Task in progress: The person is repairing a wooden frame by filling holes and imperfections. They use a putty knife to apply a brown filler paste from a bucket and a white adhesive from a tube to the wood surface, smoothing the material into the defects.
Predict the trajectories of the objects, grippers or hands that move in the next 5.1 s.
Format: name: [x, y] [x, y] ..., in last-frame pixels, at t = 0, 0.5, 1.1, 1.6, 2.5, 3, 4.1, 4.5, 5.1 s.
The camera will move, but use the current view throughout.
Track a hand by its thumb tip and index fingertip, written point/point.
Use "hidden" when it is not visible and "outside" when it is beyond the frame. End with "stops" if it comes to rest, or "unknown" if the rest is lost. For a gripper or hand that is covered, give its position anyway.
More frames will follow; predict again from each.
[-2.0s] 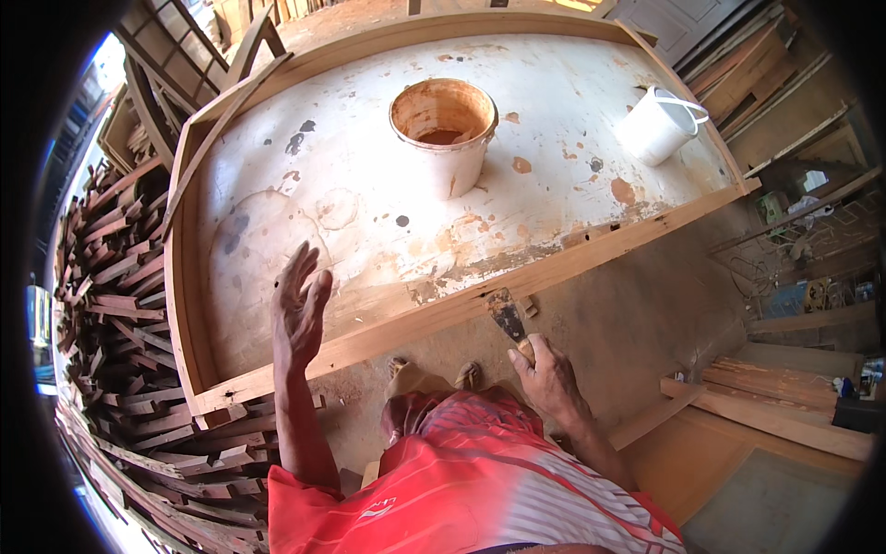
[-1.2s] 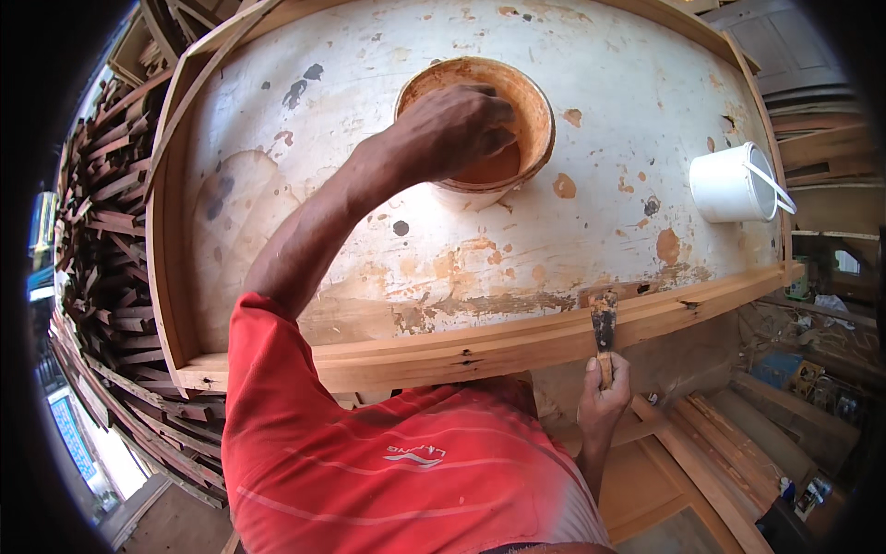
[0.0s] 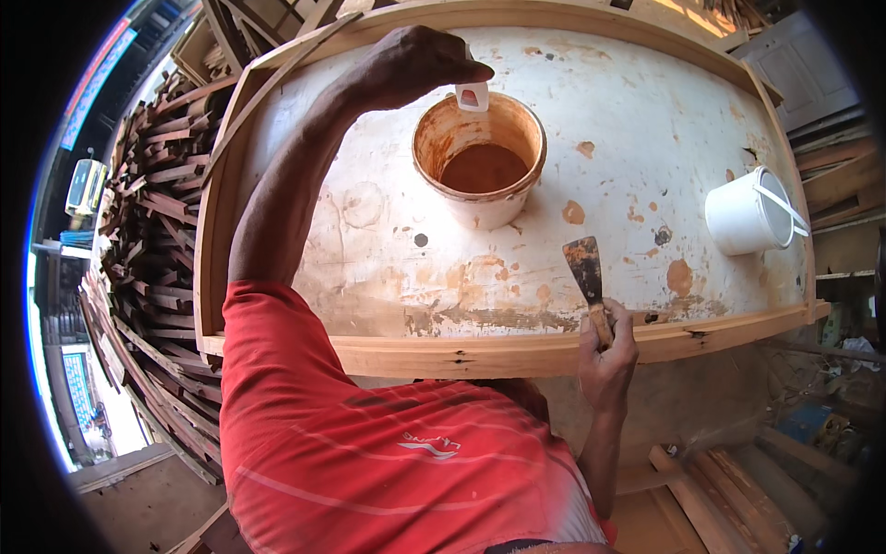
white bucket stained with orange filler: [479, 157] [479, 157] [713, 280] [718, 497] [790, 394] [844, 349] [859, 332] [859, 353] [869, 371]
wide putty knife with wooden handle: [590, 285] [514, 157] stops
small white glue bottle: [472, 94] [414, 108] [494, 163] [633, 212] hidden hidden hidden hidden hidden
left hand: [484, 74]/[470, 76] [409, 89]/[406, 97] [480, 139]/[475, 146] [640, 214]/[624, 202] [831, 291]/[820, 270] [840, 341]/[838, 313] [856, 320]/[856, 324] [860, 341]/[857, 343] [869, 361]/[866, 363]
right hand: [591, 319]/[602, 304] [536, 163]/[585, 145] [724, 312]/[720, 315] [718, 527]/[718, 522] [789, 413]/[789, 410] [839, 363]/[841, 357] [830, 348]/[827, 354] [832, 377]/[827, 371] [851, 399]/[854, 388]

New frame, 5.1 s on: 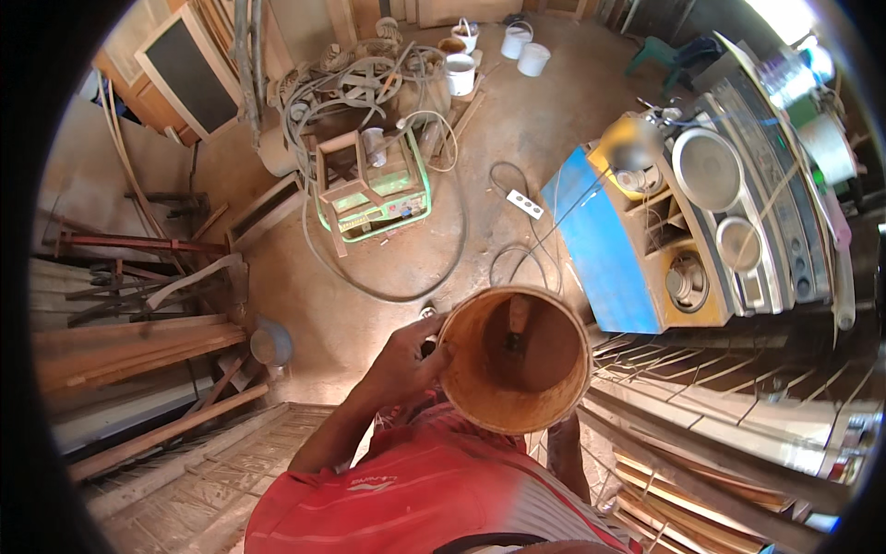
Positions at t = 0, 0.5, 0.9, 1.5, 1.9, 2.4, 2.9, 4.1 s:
white bucket stained with orange filler: [514, 359] [543, 136] [546, 66] outside outside [509, 6] [504, 41] [494, 61]
left hand: [457, 346]/[462, 317] [492, 134]/[491, 127] [503, 69]/[499, 69] [512, 3]/[510, 3] outside [498, 13]/[488, 16] [501, 49]/[492, 55] [499, 56]/[495, 64]
right hand: [599, 364]/[560, 342] [613, 203]/[572, 199] [596, 130]/[565, 133] [587, 50]/[567, 52] [559, 25]/[542, 33] [552, 17]/[556, 25] [537, 28]/[537, 31] [469, 12]/[468, 17]

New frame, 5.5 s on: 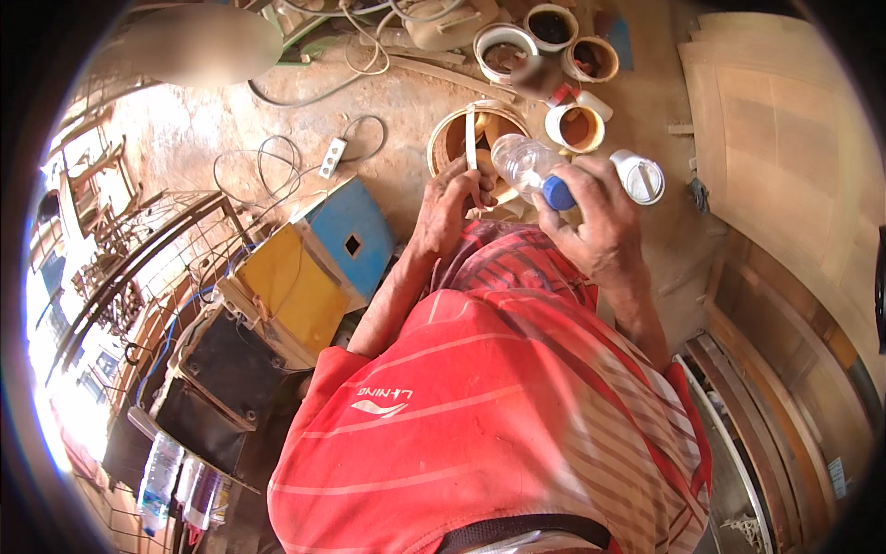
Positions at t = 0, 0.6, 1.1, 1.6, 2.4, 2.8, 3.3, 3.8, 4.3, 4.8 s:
labelled filler bucket with white handle: [475, 147] [415, 186] [446, 185] [448, 180] [454, 171] [476, 173] [483, 184] [485, 172] [490, 150] [533, 148]
clear plastic bottle with blue cap: [530, 169] [499, 146] [610, 161] [579, 142] [476, 53] stops
round tan sanding discs: hidden hidden [449, 193] [449, 193] [449, 193] [463, 192] [480, 191] [497, 190] [581, 153] [573, 127]
left hand: [470, 174]/[491, 173] [418, 195]/[386, 147] [426, 201]/[422, 168] [430, 196]/[418, 165] [450, 207]/[425, 179] [474, 206]/[452, 170] [482, 210]/[466, 179] [482, 204]/[467, 175] [484, 180]/[467, 160] [534, 183]/[516, 158]
right hand: [544, 199]/[560, 166] [526, 188]/[546, 155] [635, 195]/[655, 185] [602, 158]/[615, 153] [486, 142]/[492, 139] [473, 189]/[471, 174] [480, 190]/[482, 185] [515, 183]/[513, 174] [589, 146]/[589, 140] [530, 169]/[533, 165]

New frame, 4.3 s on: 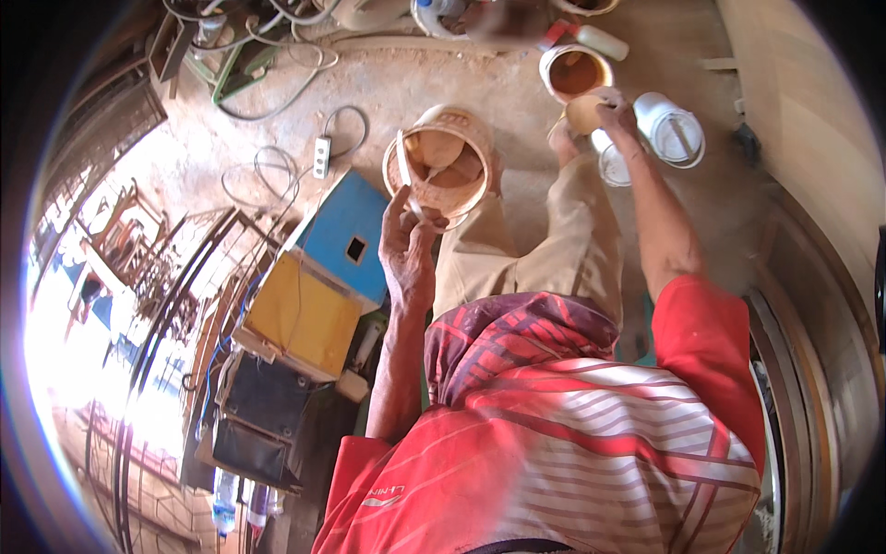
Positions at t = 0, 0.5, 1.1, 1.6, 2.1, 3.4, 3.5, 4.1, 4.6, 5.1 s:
labelled filler bucket with white handle: [439, 163] [500, 143] [524, 154] [497, 154] [486, 139] [517, 160] [521, 167] [525, 164] [451, 176] [351, 262]
round tan sanding discs: [587, 112] [572, 78] [572, 78] [572, 78] [572, 78] [572, 78] [572, 78] [572, 78] [572, 78] hidden
white glue bottle with long nozzle: hidden hidden hidden [530, 168] [501, 190] [528, 204] [533, 208] [532, 204] [442, 222] [361, 270]
pinkish sandpaper piece: hidden hidden hidden [514, 157] [525, 199] hidden hidden hidden hidden hidden
left hand: [425, 221]/[408, 190] [498, 203]/[473, 168] [534, 208]/[510, 166] [509, 210]/[495, 176] [516, 204]/[500, 183] [543, 217]/[531, 203] [548, 219]/[537, 203] [547, 215]/[533, 203] [461, 227]/[456, 209] [373, 283]/[368, 261]
right hand: [596, 102]/[596, 93] [509, 161]/[514, 153] [509, 158]/[506, 139] [524, 174]/[531, 153] [526, 189]/[528, 179] [540, 159]/[538, 155] [540, 162]/[536, 157] [546, 197]/[543, 182] [534, 159]/[532, 141] [417, 201]/[409, 181]

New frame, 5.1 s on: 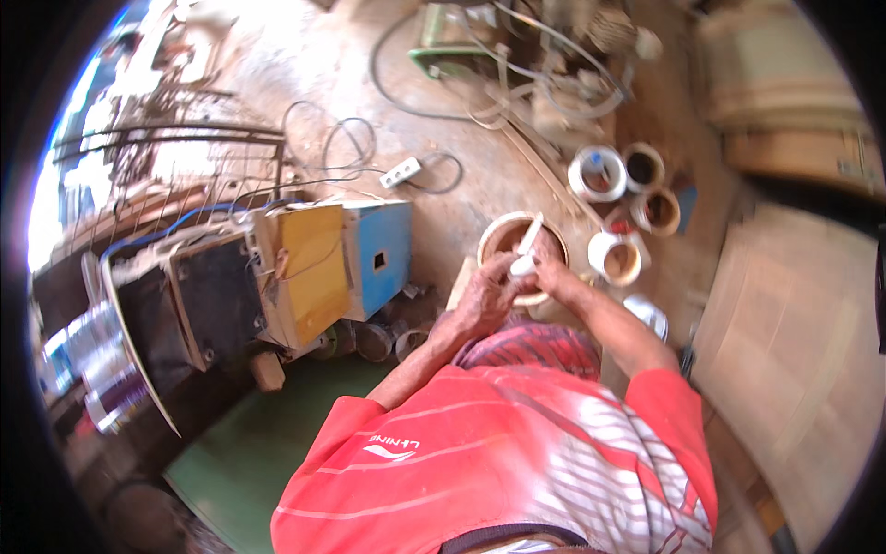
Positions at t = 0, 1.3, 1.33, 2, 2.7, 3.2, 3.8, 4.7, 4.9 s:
labelled filler bucket with white handle: [522, 255] [270, 85] [268, 81] [190, 56] [181, 51] [172, 44] [138, 92] [134, 127] [128, 137]
white glue bottle with long nozzle: [523, 265] [213, 82] [213, 78] [157, 64] [159, 56] [150, 58] [124, 101] [120, 128] [117, 133]
narrow putty knife with yellow handle: hidden [298, 50] [288, 46] [245, 3] [206, 2] [214, 5] [144, 56] [121, 123] [117, 130]
left hand: [530, 278]/[531, 264] [216, 77]/[229, 74] [216, 74]/[228, 71] [159, 60]/[165, 57] [161, 52]/[164, 51] [151, 55]/[153, 54] [124, 97]/[125, 99] [123, 125]/[123, 126] [119, 132]/[119, 135]
right hand: [515, 261]/[515, 245] [304, 41]/[312, 49] [295, 38]/[302, 48] [246, 5]/[245, 8] [202, 3]/[204, 7] [209, 4]/[211, 8] [140, 60]/[142, 61] [121, 127]/[121, 127] [117, 134]/[117, 133]

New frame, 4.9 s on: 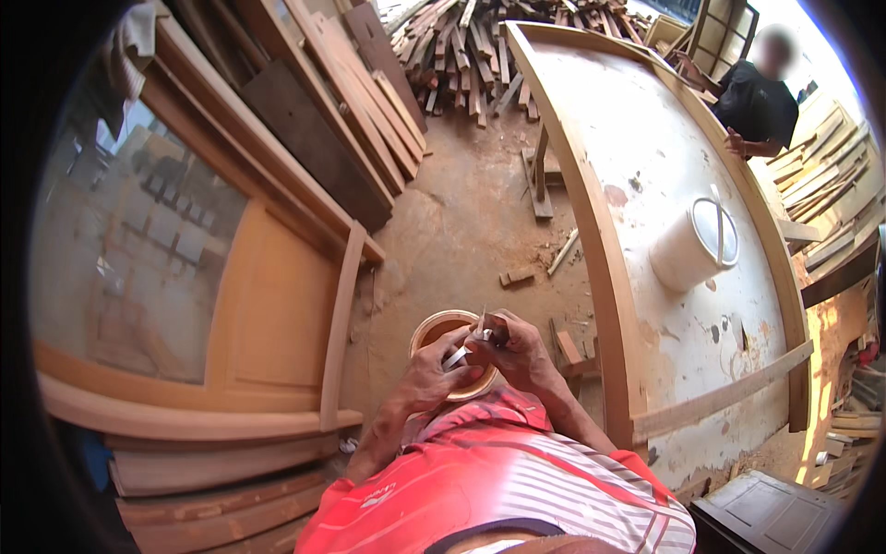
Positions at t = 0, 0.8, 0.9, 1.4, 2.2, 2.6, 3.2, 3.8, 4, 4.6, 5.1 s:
labelled filler bucket with white handle: [453, 355] [438, 70] [457, 47] [571, 26] [619, 86] stops
white glue bottle with long nozzle: [479, 337] [616, 145] [621, 155] [617, 160] [618, 150] stops
narrow putty knife with yellow handle: [496, 330] [627, 155] [636, 165] [631, 171] [643, 157] [523, 209] [504, 235] [570, 193] [519, 229] [559, 228] [525, 222]
left hand: [475, 359]/[467, 326] [395, 21]/[413, 19] outside outside [612, 55]/[617, 49] [544, 118]/[567, 124] [551, 119]/[568, 125] stops
right hand: [472, 346]/[480, 329] [608, 146]/[619, 158] [616, 156]/[624, 170] [619, 164]/[624, 173] [653, 152]/[656, 160] [539, 211]/[538, 219] [515, 230]/[500, 237] [583, 191]/[566, 194] [540, 228]/[520, 226] [567, 218]/[561, 234] [542, 219]/[534, 227]

